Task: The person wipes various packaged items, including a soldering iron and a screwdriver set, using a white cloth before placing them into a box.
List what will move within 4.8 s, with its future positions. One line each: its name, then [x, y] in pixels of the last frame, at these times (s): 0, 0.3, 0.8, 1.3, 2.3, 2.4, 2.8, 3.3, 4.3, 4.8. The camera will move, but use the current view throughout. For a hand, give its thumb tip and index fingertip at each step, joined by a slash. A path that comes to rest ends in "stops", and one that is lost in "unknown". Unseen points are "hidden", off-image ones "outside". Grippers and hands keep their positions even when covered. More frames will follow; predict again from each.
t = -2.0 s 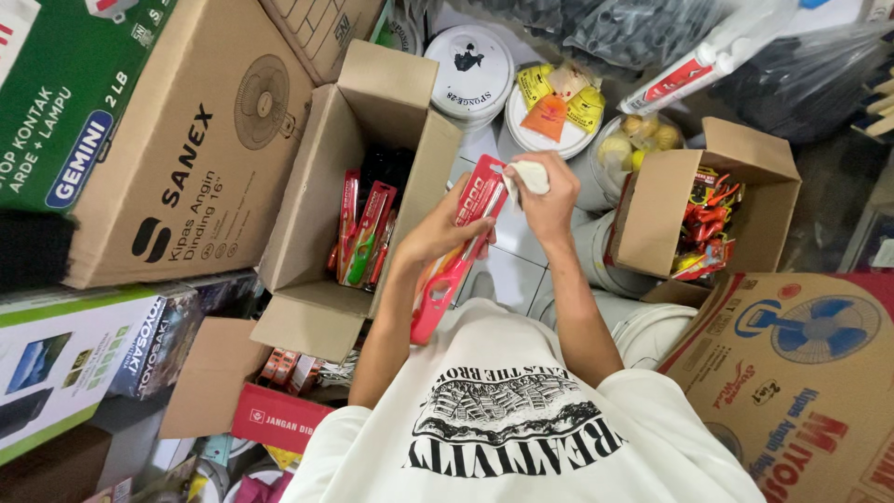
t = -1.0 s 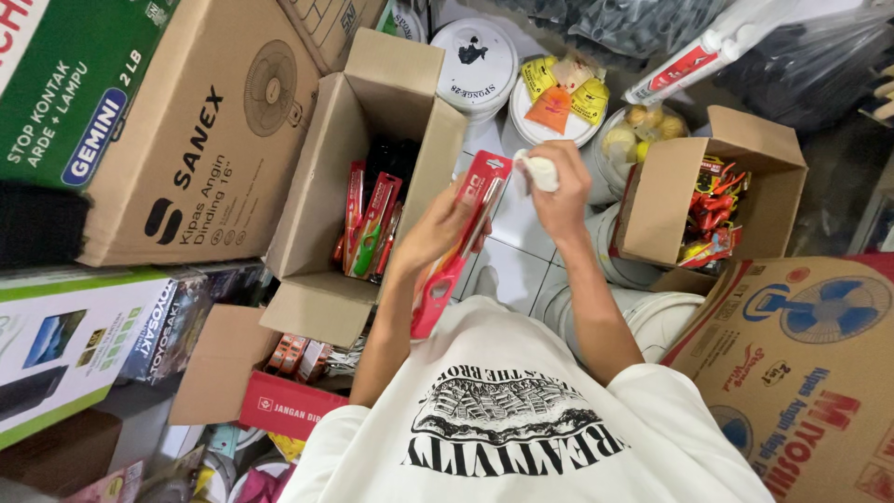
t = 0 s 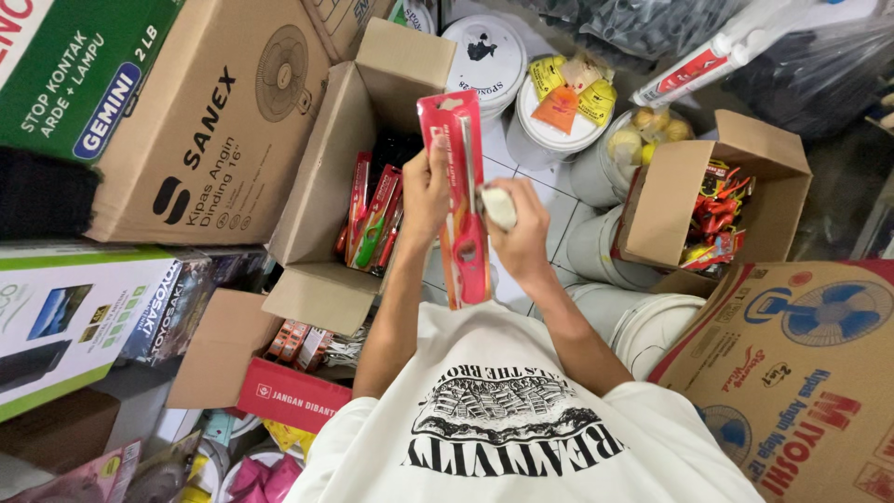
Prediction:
red packaged long gas lighter: [458, 198] [475, 222] [412, 177] [412, 159] [371, 116] [394, 110] [418, 111] [442, 110] [478, 113] [444, 113]
crumpled white cloth: [497, 208] [520, 174] [494, 248] [504, 228] [501, 217] [522, 200] [493, 237] [487, 245] [502, 220] [496, 248]
left hand: [440, 142]/[457, 170] [463, 160]/[468, 191] [365, 124]/[396, 140] [391, 128]/[407, 123] [421, 150]/[432, 137] [419, 163]/[449, 144] [436, 159]/[466, 152] [441, 162]/[469, 155] [454, 154]/[484, 137] [422, 147]/[451, 116]
right hand: [487, 204]/[492, 187] [502, 168]/[512, 154] [479, 248]/[482, 230] [484, 225]/[488, 215] [484, 214]/[497, 200] [502, 198]/[515, 186] [483, 244]/[490, 216] [476, 249]/[484, 223] [491, 221]/[503, 198] [478, 247]/[493, 226]

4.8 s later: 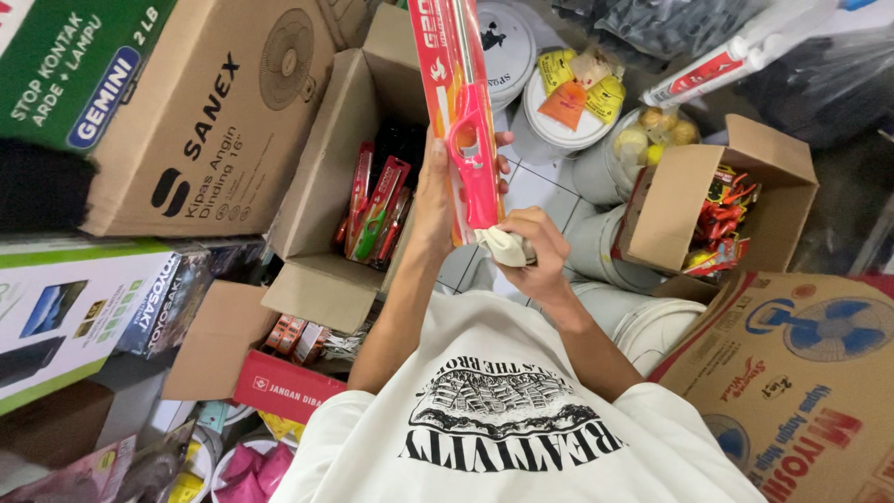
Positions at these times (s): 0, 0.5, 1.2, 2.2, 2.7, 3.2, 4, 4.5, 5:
red packaged long gas lighter: [458, 105] [504, 116] [539, 135] [531, 185] [540, 203] [535, 221] [509, 179] [513, 183] [465, 149]
crumpled white cloth: [504, 246] [531, 192] [533, 199] [532, 207] [606, 149] [615, 152] [534, 242] [516, 224] [493, 255]
left hand: [434, 140]/[464, 108] [476, 173]/[499, 149] [501, 195]/[517, 164] [493, 230]/[510, 203] [499, 246]/[516, 213] [495, 257]/[512, 228] [478, 201]/[492, 185] [486, 197]/[510, 195] [452, 178]/[471, 165]
right hand: [486, 244]/[503, 224] [511, 184]/[534, 168] [530, 186]/[537, 170] [536, 207]/[538, 188] [606, 144]/[611, 128] [613, 148]/[623, 132] [523, 236]/[534, 225] [501, 218]/[518, 206] [490, 260]/[483, 232]

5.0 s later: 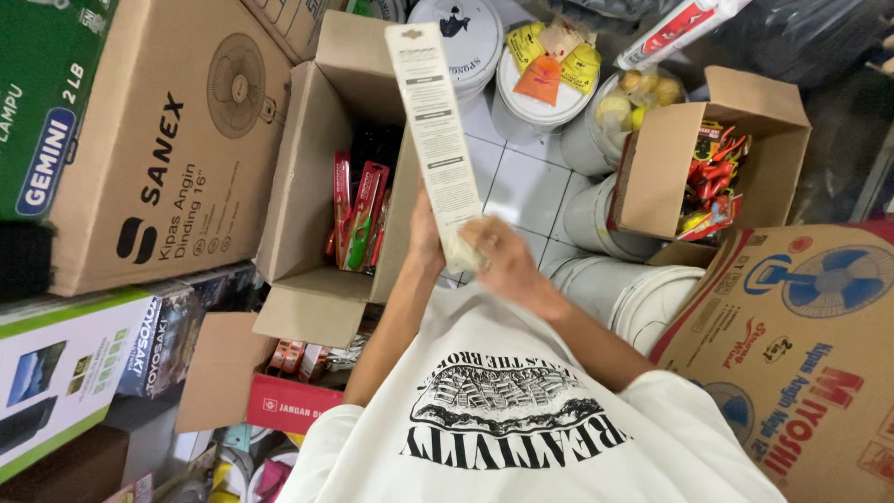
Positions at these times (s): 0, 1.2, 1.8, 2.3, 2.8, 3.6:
red packaged long gas lighter: [437, 147] [518, 170] [520, 183] [527, 180] [554, 192] [627, 118]
crumpled white cloth: [472, 253] [467, 245] [518, 148] [513, 174] [563, 167] [632, 156]
left hand: [426, 178]/[446, 162] [480, 206]/[494, 187] [491, 204]/[512, 195] [525, 212]/[523, 179] [530, 234]/[550, 188] [567, 181]/[589, 113]
right hand: [471, 258]/[459, 231] [476, 239]/[475, 231] [522, 149]/[523, 127] [511, 179]/[516, 156] [565, 174]/[567, 151] [634, 129]/[640, 120]

